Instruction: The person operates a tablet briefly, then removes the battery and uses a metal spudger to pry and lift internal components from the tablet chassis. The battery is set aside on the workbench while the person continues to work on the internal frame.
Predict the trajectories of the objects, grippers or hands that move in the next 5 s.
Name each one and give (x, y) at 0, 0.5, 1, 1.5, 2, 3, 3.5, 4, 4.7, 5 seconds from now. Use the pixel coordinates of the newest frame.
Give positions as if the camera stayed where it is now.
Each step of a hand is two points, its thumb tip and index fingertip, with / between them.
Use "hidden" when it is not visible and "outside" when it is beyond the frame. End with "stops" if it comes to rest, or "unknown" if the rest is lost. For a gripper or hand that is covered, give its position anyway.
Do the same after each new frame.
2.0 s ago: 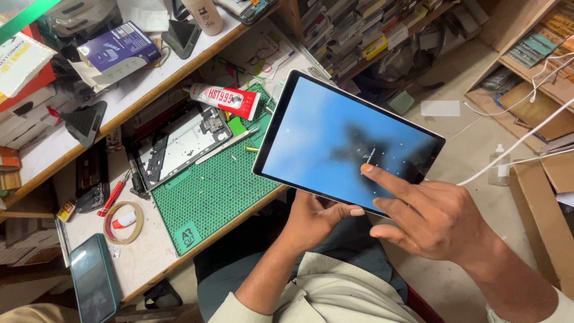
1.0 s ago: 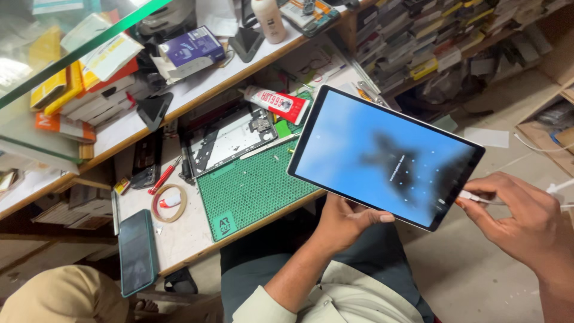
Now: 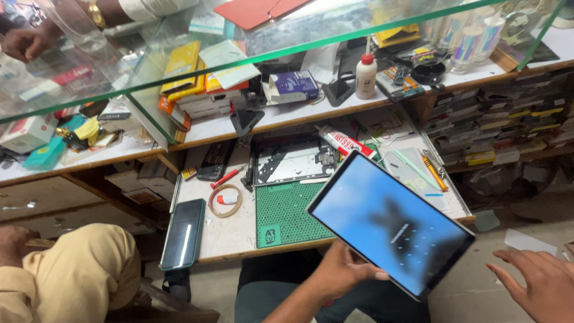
white-framed Samsung tablet: (391, 224) (354, 253) (332, 226) (312, 224) (308, 232) (334, 249) (305, 231) (297, 228) (295, 224) (292, 223)
left hand: (380, 277)/(377, 242) (348, 308)/(347, 261) (334, 295)/(329, 252) (315, 296)/(304, 248) (313, 306)/(304, 251) (335, 319)/(328, 267) (309, 304)/(301, 258) (301, 302)/(297, 260) (303, 300)/(291, 249) (301, 298)/(288, 246)
right hand: (486, 260)/(498, 245) (349, 249)/(339, 195) (370, 319)/(364, 267) (353, 308)/(349, 249) (360, 290)/(362, 238) (354, 281)/(359, 241) (363, 294)/(359, 250) outside/(326, 289) outside/(344, 290) outside/(338, 287)

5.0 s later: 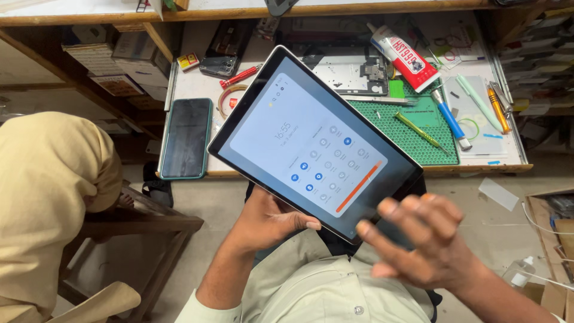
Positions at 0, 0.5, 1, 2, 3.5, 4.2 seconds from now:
white-framed Samsung tablet: (315, 145) (312, 149) (323, 151) (355, 164) (324, 145) (321, 150)
left hand: (318, 223)/(304, 169) (316, 225)/(308, 179) (324, 222)/(317, 181) (343, 222)/(338, 179) (324, 213)/(317, 173) (321, 219)/(313, 173)
right hand: (372, 266)/(364, 219) (392, 243)/(387, 194) (362, 237)/(358, 187) (333, 216)/(325, 160) (379, 240)/(373, 199) (409, 214)/(417, 178)

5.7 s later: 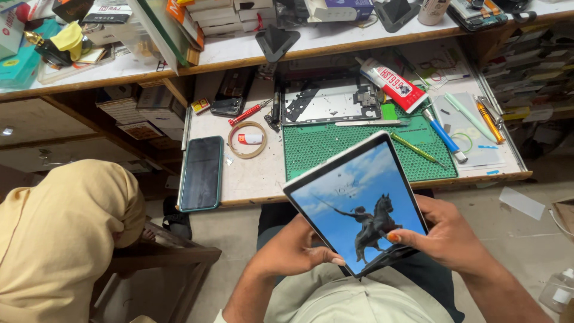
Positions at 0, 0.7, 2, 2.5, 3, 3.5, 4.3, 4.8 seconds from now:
white-framed Samsung tablet: (359, 205) (394, 179) (378, 185) (375, 187) (369, 182) (345, 192) (372, 219) (372, 219)
yellow-edged Samsung battery: hidden hidden hidden hidden hidden (353, 194) (381, 236) (381, 235)
left hand: (340, 262)/(347, 224) (303, 198)/(301, 192) (300, 202)/(296, 225) (308, 206)/(311, 199) (370, 249)/(329, 190) (349, 214)/(353, 202) (375, 241)/(377, 238) (377, 241)/(376, 240)
right hand: (393, 237)/(386, 207) (417, 211)/(412, 192) (405, 224)/(402, 201) (401, 226)/(398, 202) (399, 222)/(406, 206) (353, 259)/(354, 232) (350, 219)/(355, 202) (351, 220)/(357, 205)

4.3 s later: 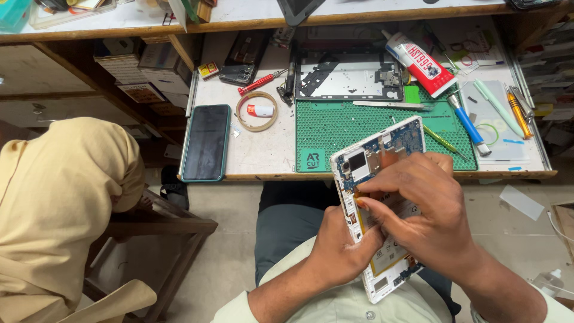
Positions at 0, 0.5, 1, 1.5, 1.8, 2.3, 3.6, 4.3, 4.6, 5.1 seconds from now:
white-framed Samsung tablet: (381, 206) (382, 206) (392, 203) (394, 206) (391, 214) (379, 214) (379, 220) (379, 219) (380, 220) (385, 220)
left hand: (381, 228)/(383, 226) (383, 228)/(382, 228) (382, 232)/(385, 220) (382, 235)/(386, 219) (385, 235)/(392, 218) (372, 229)/(379, 216) (372, 233)/(379, 220) (370, 237)/(379, 222) (372, 239)/(380, 218) (375, 241)/(380, 220)
right hand: (359, 205)/(368, 187) (361, 206)/(370, 191) (375, 209)/(384, 200) (377, 208)/(390, 204) (403, 209)/(414, 201) (413, 189)/(421, 180) (395, 187)/(395, 176) (392, 192)/(398, 181) (395, 196)/(400, 183) (405, 195)/(407, 183)

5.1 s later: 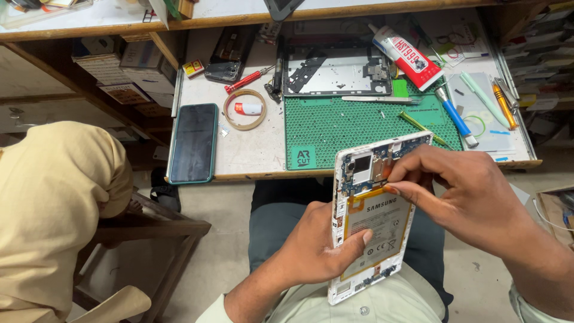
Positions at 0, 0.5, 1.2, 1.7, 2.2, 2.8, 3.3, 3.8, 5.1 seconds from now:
white-framed Samsung tablet: (377, 215) (379, 219) (377, 219) (352, 197) (311, 169) (313, 167) (314, 166) (314, 164) (296, 134)
yellow-edged Samsung battery: (377, 229) (379, 233) (378, 233) (356, 203) (318, 169) (319, 166) (320, 165) (319, 164) (303, 139)
left hand: (368, 236)/(372, 215) (368, 238)/(375, 220) (369, 240)/(375, 216) (343, 207)/(352, 187) (299, 169)/(309, 146) (306, 167)/(311, 146) (307, 168)/(312, 147) (307, 168)/(311, 146) (248, 149)/(299, 110)
right hand: (396, 189)/(398, 177) (387, 195)/(393, 180) (390, 194)/(390, 181) (398, 205)/(403, 188) (381, 236)/(377, 215) (384, 228)/(374, 213) (390, 233)/(379, 214) (391, 220)/(386, 207) (326, 194)/(332, 140)

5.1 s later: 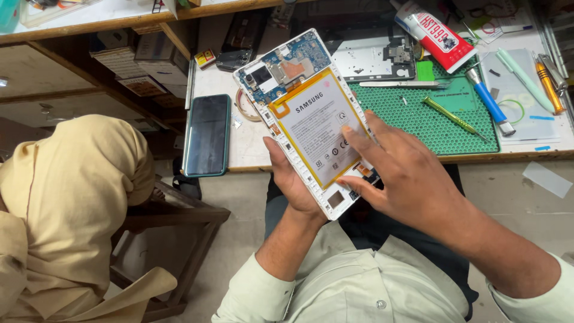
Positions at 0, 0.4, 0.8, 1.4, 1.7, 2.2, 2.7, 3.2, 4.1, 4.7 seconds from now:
white-framed Samsung tablet: (311, 124) (311, 133) (327, 144) (330, 144) (327, 146) (342, 139) (325, 137) (326, 134) (333, 113) (326, 93)
yellow-edged Samsung battery: (318, 128) (316, 131) (333, 140) (342, 141) (348, 127) (399, 147) (387, 141) (511, 69) (499, 46) (499, 46)
left hand: (261, 141)/(314, 98) (256, 133)/(321, 89) (281, 129)/(337, 110) (291, 132)/(338, 106) (286, 134)/(340, 118) (294, 128)/(368, 112) (271, 127)/(320, 97) (273, 122)/(338, 99) (275, 116)/(351, 80) (308, 134)/(347, 86)
right hand: (343, 185)/(348, 129) (338, 182)/(338, 167) (342, 185)/(342, 176) (349, 191)/(337, 170) (368, 176)/(364, 163) (400, 136)/(401, 124) (395, 182)/(379, 122) (484, 94)/(528, 51) (457, 118)/(473, 86) (346, 193)/(378, 98)

